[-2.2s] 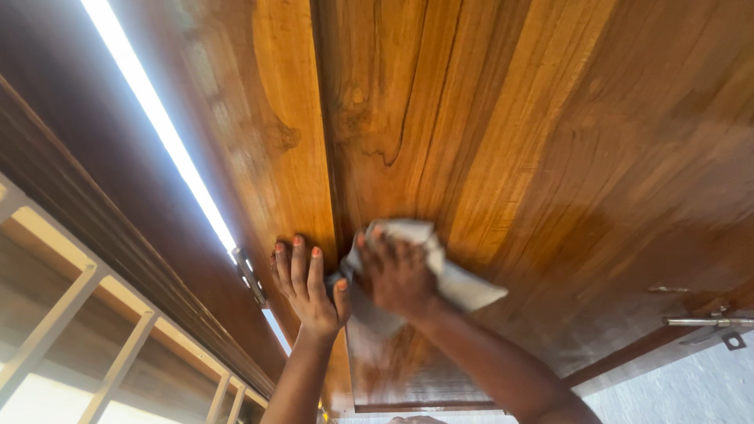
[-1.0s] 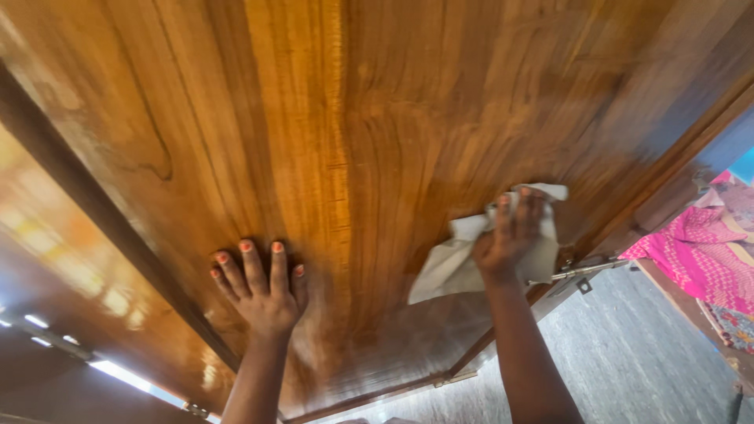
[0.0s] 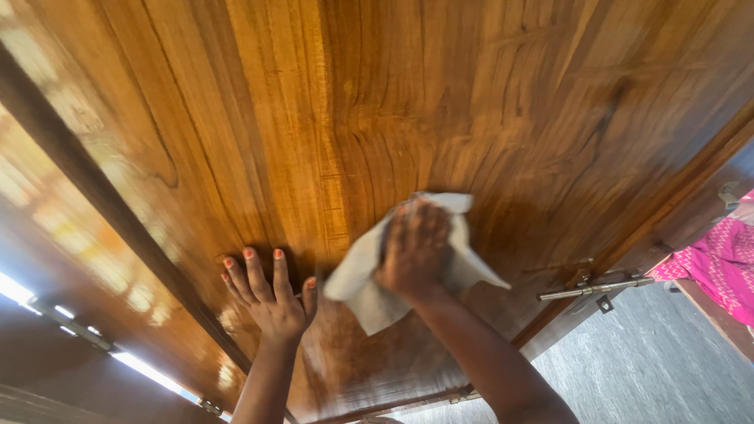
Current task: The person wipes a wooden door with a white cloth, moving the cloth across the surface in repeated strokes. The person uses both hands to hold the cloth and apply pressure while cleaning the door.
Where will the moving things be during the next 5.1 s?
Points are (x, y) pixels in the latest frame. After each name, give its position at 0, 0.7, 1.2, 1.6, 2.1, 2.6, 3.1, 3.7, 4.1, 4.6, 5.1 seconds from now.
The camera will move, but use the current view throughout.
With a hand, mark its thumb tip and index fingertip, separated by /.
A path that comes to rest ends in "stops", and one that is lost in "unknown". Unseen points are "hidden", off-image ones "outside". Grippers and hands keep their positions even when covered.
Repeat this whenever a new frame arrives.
white cleaning cloth: (401, 259) (551, 237) (594, 234) (527, 223) (420, 219) (256, 247) (192, 278) (316, 267) (439, 248) (581, 232) (599, 233)
left hand: (310, 277)/(278, 250) (367, 258)/(338, 226) (364, 257)/(335, 226) (364, 257)/(336, 225) (308, 267)/(290, 237) (146, 274)/(88, 252) (142, 283)/(106, 255) (154, 274)/(100, 253) (306, 257)/(277, 229) (443, 247)/(425, 216) (428, 246)/(409, 216)
right hand: (359, 251)/(404, 207) (558, 206)/(595, 176) (605, 191)/(661, 182) (509, 187)/(567, 158) (388, 195)/(429, 149) (221, 241)/(216, 181) (139, 269)/(120, 230) (269, 266)/(279, 215) (399, 241)/(435, 193) (576, 211)/(613, 177) (585, 197)/(649, 175)

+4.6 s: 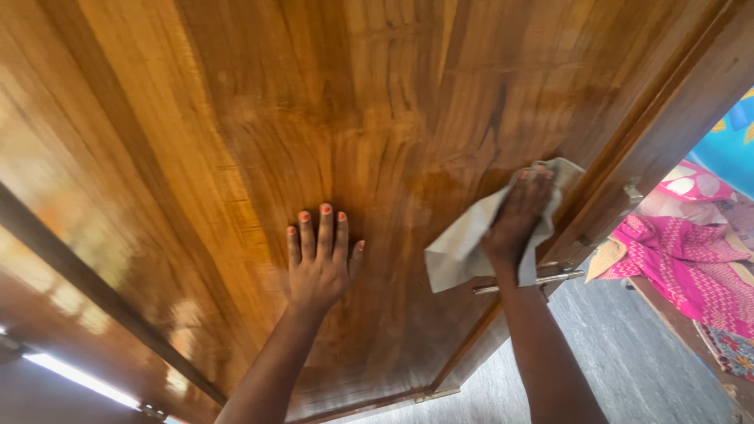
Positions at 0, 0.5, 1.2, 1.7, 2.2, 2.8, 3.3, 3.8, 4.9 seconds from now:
white cleaning cloth: (497, 230) (511, 230) (305, 240) (187, 260) (112, 253) (157, 319) (200, 351) (230, 257) (339, 236)
left hand: (360, 242)/(339, 210) (343, 241)/(322, 210) (269, 318)/(248, 291) (204, 303)/(139, 262) (136, 229)/(78, 202) (227, 292)/(178, 268) (242, 337)/(216, 314) (304, 243)/(267, 204) (272, 276)/(262, 256)
right hand: (494, 209)/(524, 176) (499, 195)/(553, 175) (274, 222)/(300, 186) (159, 257)/(159, 215) (167, 277)/(173, 238) (234, 298)/(234, 278) (264, 301)/(274, 273) (296, 324)/(307, 296) (284, 225)/(334, 179)

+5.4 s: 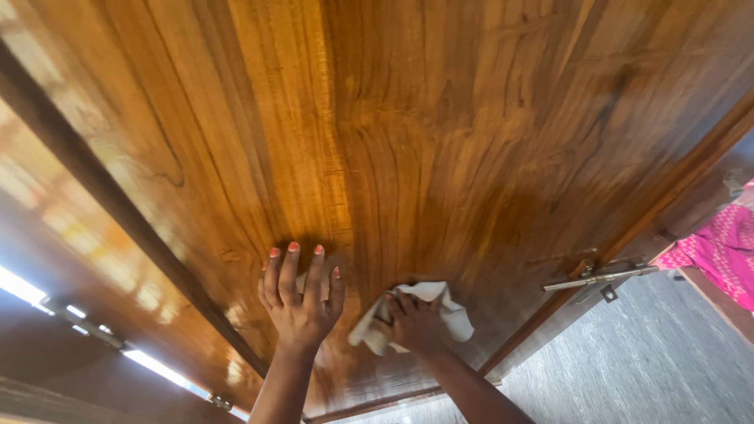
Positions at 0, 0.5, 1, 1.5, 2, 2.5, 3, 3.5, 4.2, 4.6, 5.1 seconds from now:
white cleaning cloth: (412, 316) (510, 260) (442, 281) (562, 251) (504, 293) (512, 308) (531, 312) (486, 315) (478, 190) (413, 291) (406, 333)
left hand: (331, 267)/(318, 249) (367, 268)/(336, 243) (401, 280)/(378, 250) (432, 279)/(420, 251) (430, 279)/(417, 254) (435, 293)/(420, 272) (436, 289)/(420, 272) (433, 294)/(422, 274) (350, 288)/(339, 264) (303, 290)/(283, 269) (301, 293)/(283, 269)
right hand: (374, 325)/(390, 293) (500, 238)/(558, 212) (410, 270)/(422, 239) (577, 226)/(616, 211) (485, 278)/(522, 261) (495, 305)/(508, 285) (525, 303)/(558, 281) (463, 322)/(485, 296) (422, 192)/(484, 135) (372, 300)/(383, 262) (374, 349)/(364, 325)

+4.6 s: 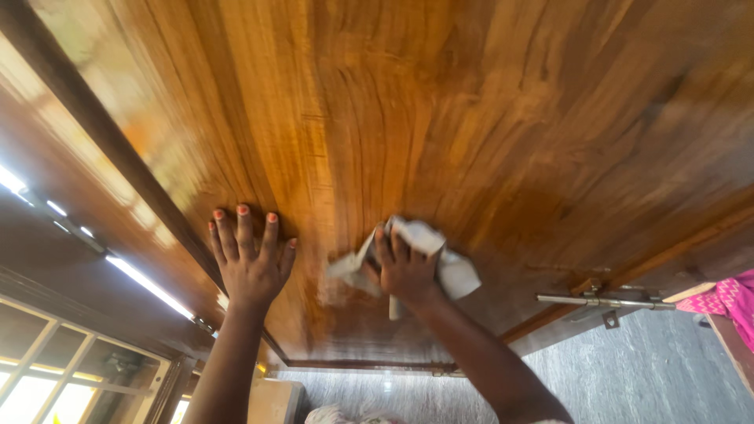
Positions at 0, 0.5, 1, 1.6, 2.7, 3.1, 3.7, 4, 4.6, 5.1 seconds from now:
white cleaning cloth: (406, 265) (392, 303) (344, 228) (266, 212) (256, 305) (248, 268) (60, 171) (88, 210) (211, 310) (141, 213)
left hand: (292, 236)/(273, 209) (288, 238)/(272, 210) (333, 289)/(310, 249) (335, 207)/(246, 157) (309, 296)/(264, 268) (301, 261)/(244, 231) (105, 119)/outside (110, 146)/(4, 126) (227, 285)/(172, 285) (238, 201)/(146, 149)
right hand: (362, 263)/(382, 228) (357, 310)/(353, 285) (309, 227)/(335, 189) (332, 246)/(359, 218) (334, 242)/(361, 215) (326, 244)/(347, 216) (268, 234)/(281, 198) (270, 231)/(283, 200) (275, 227)/(286, 198) (265, 239)/(278, 203)

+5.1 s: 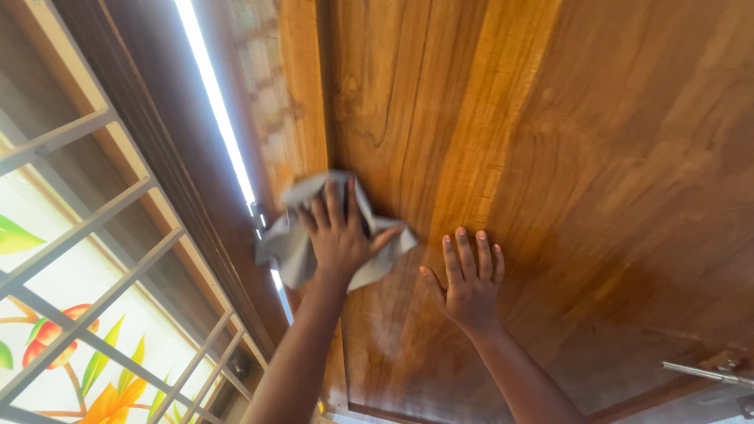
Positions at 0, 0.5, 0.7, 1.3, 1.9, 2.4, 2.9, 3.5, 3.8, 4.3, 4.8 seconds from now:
white cleaning cloth: (330, 233) (398, 250) (401, 262) (448, 250) (403, 221) (407, 320) (494, 247) (726, 281) outside (715, 326) (543, 303)
left hand: (399, 233)/(347, 184) (469, 251)/(408, 197) (452, 257)/(413, 221) (419, 268)/(405, 236) (335, 244)/(319, 213) (346, 249)/(323, 213) (428, 261)/(416, 226) (533, 271)/(527, 235) (535, 270)/(528, 235) (532, 274)/(525, 236) (541, 296)/(522, 238)
right hand: (425, 267)/(448, 237) (417, 314)/(443, 277) (404, 307)/(431, 267) (404, 241)/(448, 203) (340, 208)/(355, 169) (361, 310)/(367, 292) (444, 228)/(483, 192) (720, 238)/outside outside (738, 289)/outside (491, 277)/(510, 252)

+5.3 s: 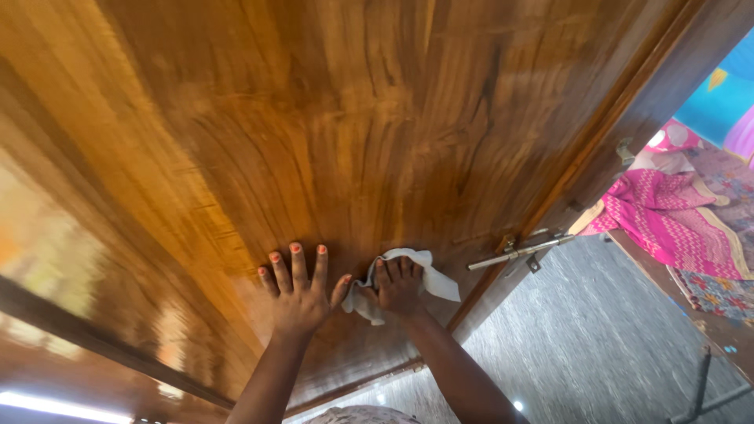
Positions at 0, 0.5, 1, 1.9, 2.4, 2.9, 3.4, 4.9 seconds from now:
white cleaning cloth: (401, 283) (460, 285) (451, 295) (419, 195) (376, 291) (361, 296) (272, 251) (106, 276)
left hand: (347, 276)/(321, 245) (365, 279)/(341, 255) (358, 289)/(338, 268) (328, 299)/(304, 278) (362, 334)/(345, 312) (375, 313)/(330, 296) (329, 225)/(268, 200) (199, 241)/(91, 211)
right hand: (360, 287)/(380, 257) (439, 279)/(474, 255) (435, 290)/(472, 272) (362, 194)/(427, 145) (338, 298)/(357, 272) (357, 308)/(365, 281) (373, 299)/(383, 270) (299, 311)/(300, 281)

